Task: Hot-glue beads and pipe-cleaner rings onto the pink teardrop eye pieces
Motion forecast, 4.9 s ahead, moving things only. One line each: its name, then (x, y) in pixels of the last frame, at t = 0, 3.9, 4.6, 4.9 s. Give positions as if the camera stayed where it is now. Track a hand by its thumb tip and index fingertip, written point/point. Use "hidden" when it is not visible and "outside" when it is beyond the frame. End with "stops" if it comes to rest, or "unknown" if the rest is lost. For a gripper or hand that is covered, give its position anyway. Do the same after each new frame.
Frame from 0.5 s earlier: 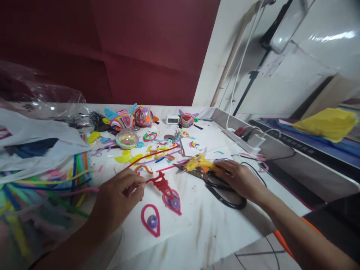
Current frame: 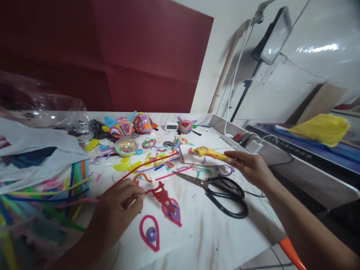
yellow hot glue gun: (209, 153) (193, 159) stops
large black-handled scissors: (207, 185) (177, 217) (193, 209) (216, 201)
long crumpled red pipe cleaner: (161, 195) (158, 183) (163, 181) (163, 181)
left hand: (142, 193)/(144, 198) (136, 193)/(134, 208) (142, 193)/(142, 205) (144, 191)/(143, 195)
right hand: (226, 158)/(223, 154) (189, 239)/(179, 217) (208, 226)/(191, 209) (229, 215)/(216, 199)

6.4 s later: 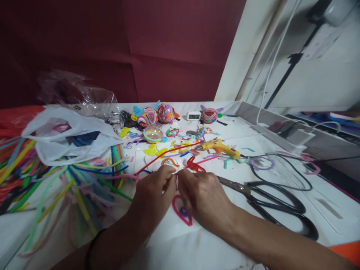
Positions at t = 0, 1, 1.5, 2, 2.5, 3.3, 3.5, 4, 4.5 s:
short red pipe cleaner piece: (176, 175) (181, 180) (184, 177) (186, 182) (186, 185) (185, 179) (186, 178) (187, 181) (187, 186)
left hand: (172, 176)/(176, 176) (180, 180)/(182, 183) (185, 175)/(177, 186) (183, 183)/(179, 192) (184, 183)/(177, 194) (183, 181)/(179, 190) (184, 179)/(180, 188) (189, 183)/(181, 188) (190, 181)/(183, 184)
right hand: (182, 182)/(179, 186) (182, 183)/(186, 189) (188, 185)/(190, 186) (192, 185)/(195, 187) (189, 189)/(193, 191) (189, 183)/(191, 184) (189, 184)/(192, 183) (189, 185)/(192, 187) (189, 189)/(194, 188)

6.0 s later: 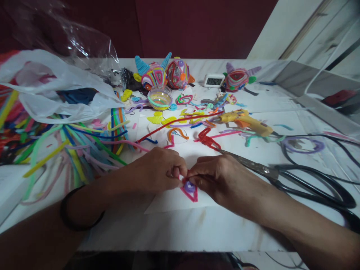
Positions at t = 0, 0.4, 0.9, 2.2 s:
left hand: (175, 178)/(184, 179) (177, 181)/(187, 180) (181, 182)/(194, 180) (182, 159)/(189, 165)
right hand: (195, 180)/(192, 190) (202, 173)/(195, 183) (203, 178)/(195, 188) (300, 189)/(281, 179)

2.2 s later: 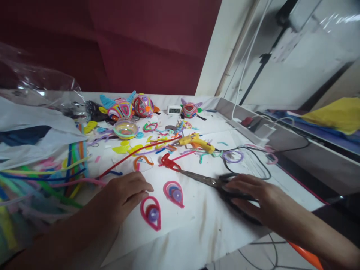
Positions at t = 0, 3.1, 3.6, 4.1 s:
yellow hot glue gun: (196, 143) (226, 169) (208, 180) (229, 175)
large black-handled scissors: (217, 184) (184, 174) stops
left hand: (145, 190)/(153, 194) (152, 225)/(156, 196) (155, 219)/(153, 205) (185, 206)/(172, 209)
right hand: (235, 195)/(223, 190) (226, 193)/(254, 194) (213, 200)/(232, 203) (234, 205)/(254, 202)

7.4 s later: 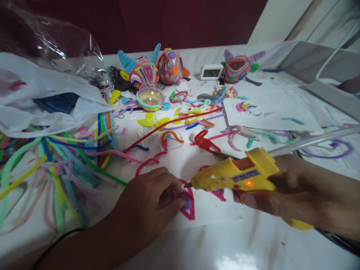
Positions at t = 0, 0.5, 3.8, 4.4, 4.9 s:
yellow hot glue gun: (243, 175) (237, 177) hidden hidden (331, 194)
left hand: (181, 198)/(180, 198) (181, 198)/(179, 199) (180, 199)/(187, 202) (179, 197)/(186, 200) (175, 197)/(184, 198)
right hand: (245, 209)/(245, 199) (238, 207)/(247, 206) unknown

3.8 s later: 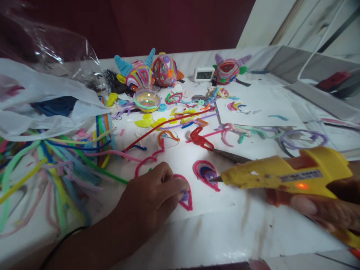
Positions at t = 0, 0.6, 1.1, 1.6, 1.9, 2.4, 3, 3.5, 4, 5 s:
yellow hot glue gun: hidden hidden (306, 177) (306, 177) (297, 181) (282, 182) (275, 185) (267, 182) (251, 176) (287, 181)
left hand: (178, 192)/(185, 195) (177, 191)/(184, 193) (173, 191)/(182, 192) (173, 193)/(180, 196) (179, 195)/(185, 192) (178, 194)/(181, 190) (178, 192)/(177, 193) (177, 192)/(175, 192) (165, 193)/(172, 193) (174, 194)/(190, 187)

